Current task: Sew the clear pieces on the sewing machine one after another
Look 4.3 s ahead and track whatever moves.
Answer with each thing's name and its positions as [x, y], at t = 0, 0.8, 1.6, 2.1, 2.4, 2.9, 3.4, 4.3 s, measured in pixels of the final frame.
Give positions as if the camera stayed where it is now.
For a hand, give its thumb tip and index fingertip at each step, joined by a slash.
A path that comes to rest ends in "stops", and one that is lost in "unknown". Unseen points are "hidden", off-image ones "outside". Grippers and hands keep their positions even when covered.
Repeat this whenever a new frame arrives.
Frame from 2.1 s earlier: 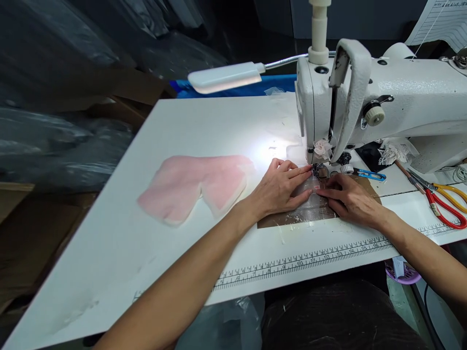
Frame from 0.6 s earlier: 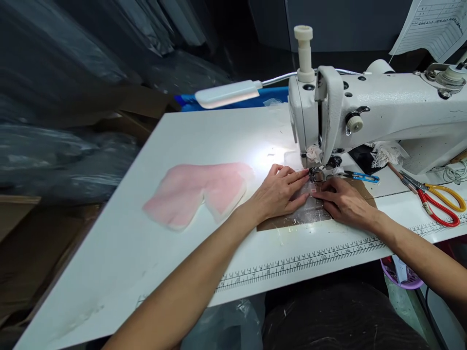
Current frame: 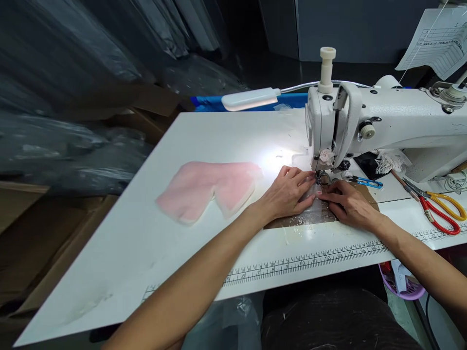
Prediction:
clear sheer fabric piece: [314, 198] [313, 199] [311, 187] [309, 186] [311, 191] stops
left hand: [314, 194]/[316, 182] [312, 200]/[316, 191] [313, 186]/[312, 178] [304, 181]/[307, 177] [314, 207]/[316, 205] stops
right hand: [329, 201]/[316, 198] [328, 201]/[314, 197] [328, 199]/[315, 193] [334, 190]/[323, 186] [335, 189]/[323, 187] [332, 186]/[324, 188] [327, 194]/[315, 191] [332, 187]/[320, 184]

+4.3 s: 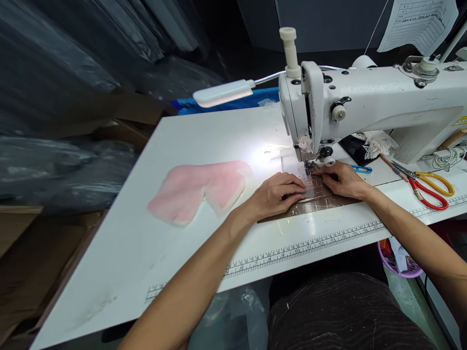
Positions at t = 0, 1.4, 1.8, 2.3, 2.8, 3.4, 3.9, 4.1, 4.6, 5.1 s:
clear sheer fabric piece: [301, 179] [302, 177] [299, 174] [301, 177] [300, 174] [296, 170] [295, 167] [296, 166] [291, 159] [288, 157]
left hand: [304, 194]/[306, 195] [308, 193]/[308, 196] [303, 201]/[306, 199] [303, 192]/[306, 196] [306, 193]/[307, 196] [304, 201]/[309, 196] [302, 199]/[308, 189] [302, 198]/[307, 186] [301, 194]/[306, 179] [302, 191]/[304, 174]
right hand: [322, 176]/[310, 174] [317, 183]/[306, 181] [317, 187]/[307, 185] [320, 178]/[310, 177] [317, 184]/[307, 183] [317, 187]/[306, 186] [315, 187]/[306, 182] [315, 186]/[307, 183] [316, 184]/[306, 180] [320, 164]/[319, 175]

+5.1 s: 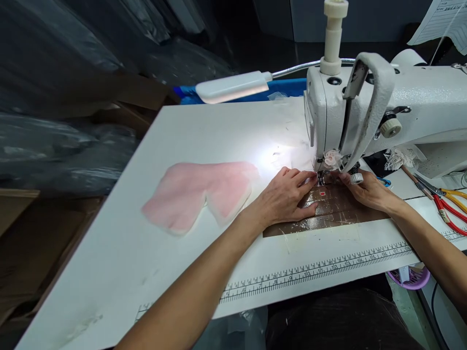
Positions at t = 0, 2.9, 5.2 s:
clear sheer fabric piece: [303, 162] [296, 159] [279, 163]
left hand: [315, 202]/[319, 182] [279, 152]/[282, 144] unknown

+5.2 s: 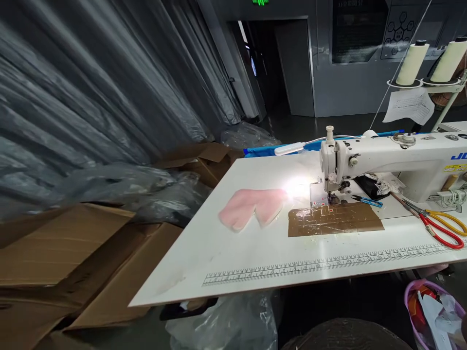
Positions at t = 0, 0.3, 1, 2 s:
pink notched sheet: [252, 204] [252, 204] [252, 204] [261, 201]

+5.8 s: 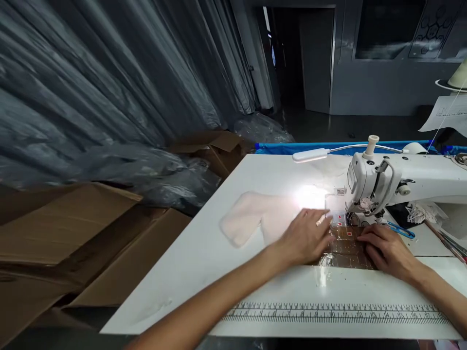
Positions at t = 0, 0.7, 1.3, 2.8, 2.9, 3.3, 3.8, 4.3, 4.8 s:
clear sheer fabric piece: [314, 202] [324, 151] hidden hidden hidden hidden hidden hidden hidden
clear sheer fabric piece: hidden hidden hidden [261, 214] [262, 216] [261, 215] [265, 217] [352, 278] [350, 245]
left hand: [334, 239]/[334, 218] [333, 155]/[334, 155] [311, 175]/[314, 175] [250, 195]/[250, 197] [247, 199]/[247, 201] [247, 200]/[248, 200] [286, 217]/[290, 217] [354, 259]/[376, 243] [336, 237]/[334, 224]
right hand: [369, 242]/[358, 241] [365, 238]/[353, 239] [366, 238]/[354, 239] [369, 242]/[358, 241] [368, 242]/[357, 241] [367, 242]/[356, 242] [364, 244]/[356, 244] [347, 281]/[343, 277] [359, 242]/[357, 238]

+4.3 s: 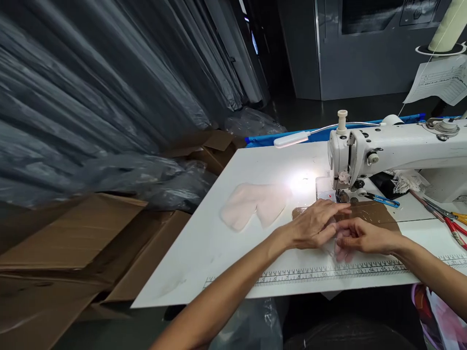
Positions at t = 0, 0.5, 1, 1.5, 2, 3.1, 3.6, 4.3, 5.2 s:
clear sheer fabric piece: [336, 243] [337, 219] [332, 214] [333, 214] [351, 244] [327, 218] stops
left hand: [337, 228]/[357, 212] [324, 213]/[323, 203] [314, 196]/[310, 200] [315, 194]/[305, 200] [327, 231]/[320, 226] [318, 220]/[316, 204] [318, 212]/[309, 197] stops
right hand: [331, 246]/[330, 244] [345, 215]/[344, 212] [337, 199]/[347, 206] [338, 198]/[347, 206] [372, 249]/[376, 244] [336, 209]/[330, 208] [344, 209]/[333, 203] [345, 217]/[334, 214] [344, 216]/[332, 212]

